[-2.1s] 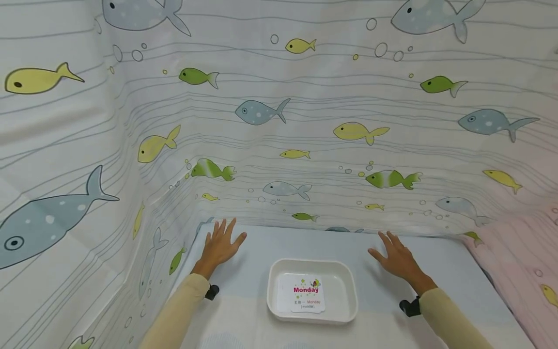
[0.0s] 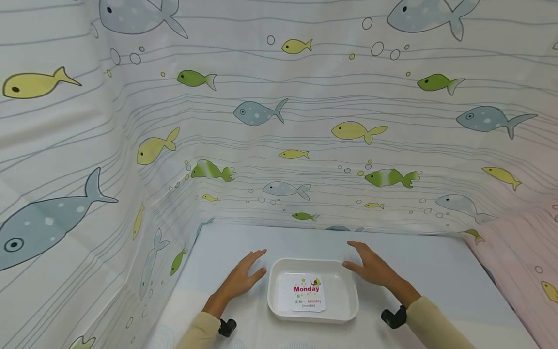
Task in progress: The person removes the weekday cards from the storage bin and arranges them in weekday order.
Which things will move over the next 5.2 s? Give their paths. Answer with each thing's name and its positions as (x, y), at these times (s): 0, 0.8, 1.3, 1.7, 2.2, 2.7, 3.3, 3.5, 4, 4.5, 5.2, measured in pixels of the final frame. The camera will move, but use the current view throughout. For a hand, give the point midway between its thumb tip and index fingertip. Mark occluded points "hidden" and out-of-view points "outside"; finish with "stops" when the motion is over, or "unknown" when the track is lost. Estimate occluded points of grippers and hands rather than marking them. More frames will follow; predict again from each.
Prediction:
left hand: (261, 262) (271, 272) (273, 276) (270, 276) stops
right hand: (342, 254) (324, 262) (316, 266) (314, 268) (307, 271) (305, 273) (305, 272) (304, 273) (302, 284) (302, 287) (304, 291)

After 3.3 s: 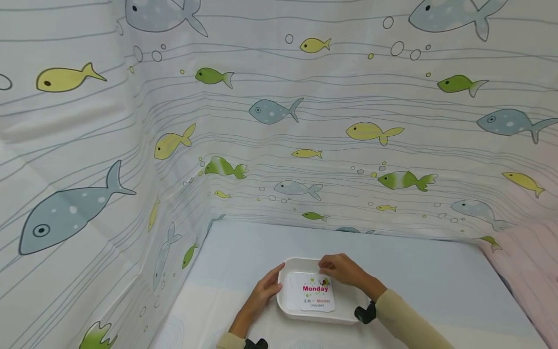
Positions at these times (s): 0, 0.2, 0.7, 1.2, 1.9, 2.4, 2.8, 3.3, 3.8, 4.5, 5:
Monday card: (316, 293) (316, 293) (316, 293) (317, 293) (317, 294) (318, 295) (317, 296) (315, 293) (318, 283) (337, 268) (362, 254)
right hand: (314, 272) (314, 273) (312, 284) (312, 287) (313, 291) (315, 292) (313, 293) (311, 287) (313, 272) (338, 261) (367, 247)

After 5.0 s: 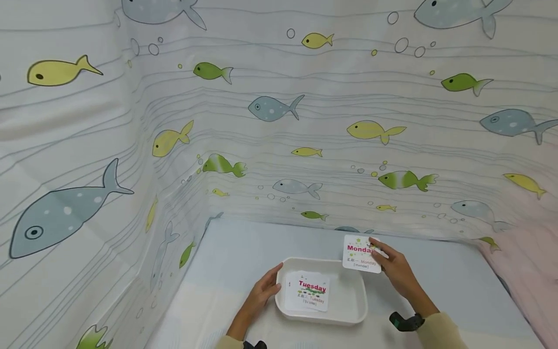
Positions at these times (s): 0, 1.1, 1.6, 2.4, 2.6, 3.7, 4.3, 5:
Monday card: (362, 254) (392, 251) (384, 256) (381, 257) (381, 258) stops
right hand: (366, 247) (396, 246) (388, 251) (386, 255) (384, 257) (383, 260) (383, 257) (367, 251)

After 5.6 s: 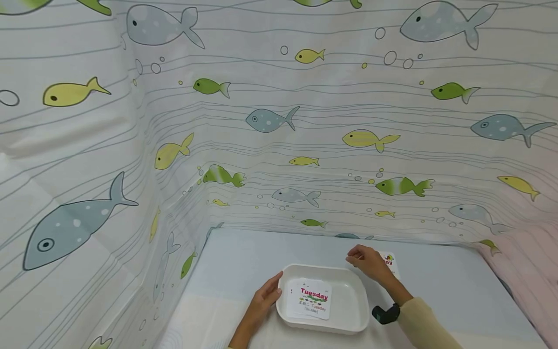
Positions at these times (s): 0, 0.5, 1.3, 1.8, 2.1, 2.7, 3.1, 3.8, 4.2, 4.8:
right hand: (344, 259) (329, 263) (316, 274) (313, 280) (313, 283) (310, 292) (309, 299) (311, 301) (314, 304) (318, 302)

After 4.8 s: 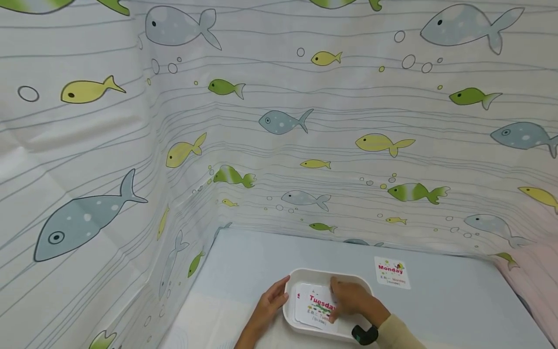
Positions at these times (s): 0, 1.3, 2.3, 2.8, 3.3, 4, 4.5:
Tuesday card: (322, 307) (334, 308) (364, 274) (389, 268) (411, 270) (422, 276) (424, 278)
right hand: (326, 307) (327, 290) (367, 269) (395, 266) (420, 268) (432, 274) (433, 277)

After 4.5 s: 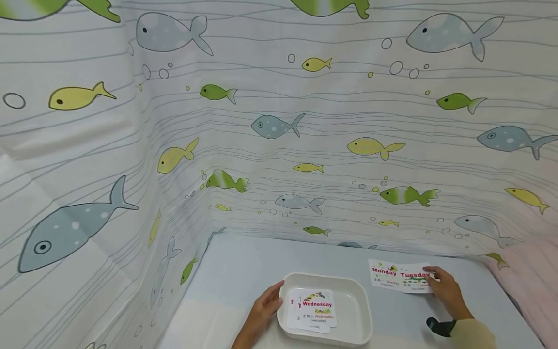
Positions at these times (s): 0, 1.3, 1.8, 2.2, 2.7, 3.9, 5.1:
right hand: (425, 277) (425, 285) (424, 288) (425, 289) (429, 283) (426, 286) (370, 272)

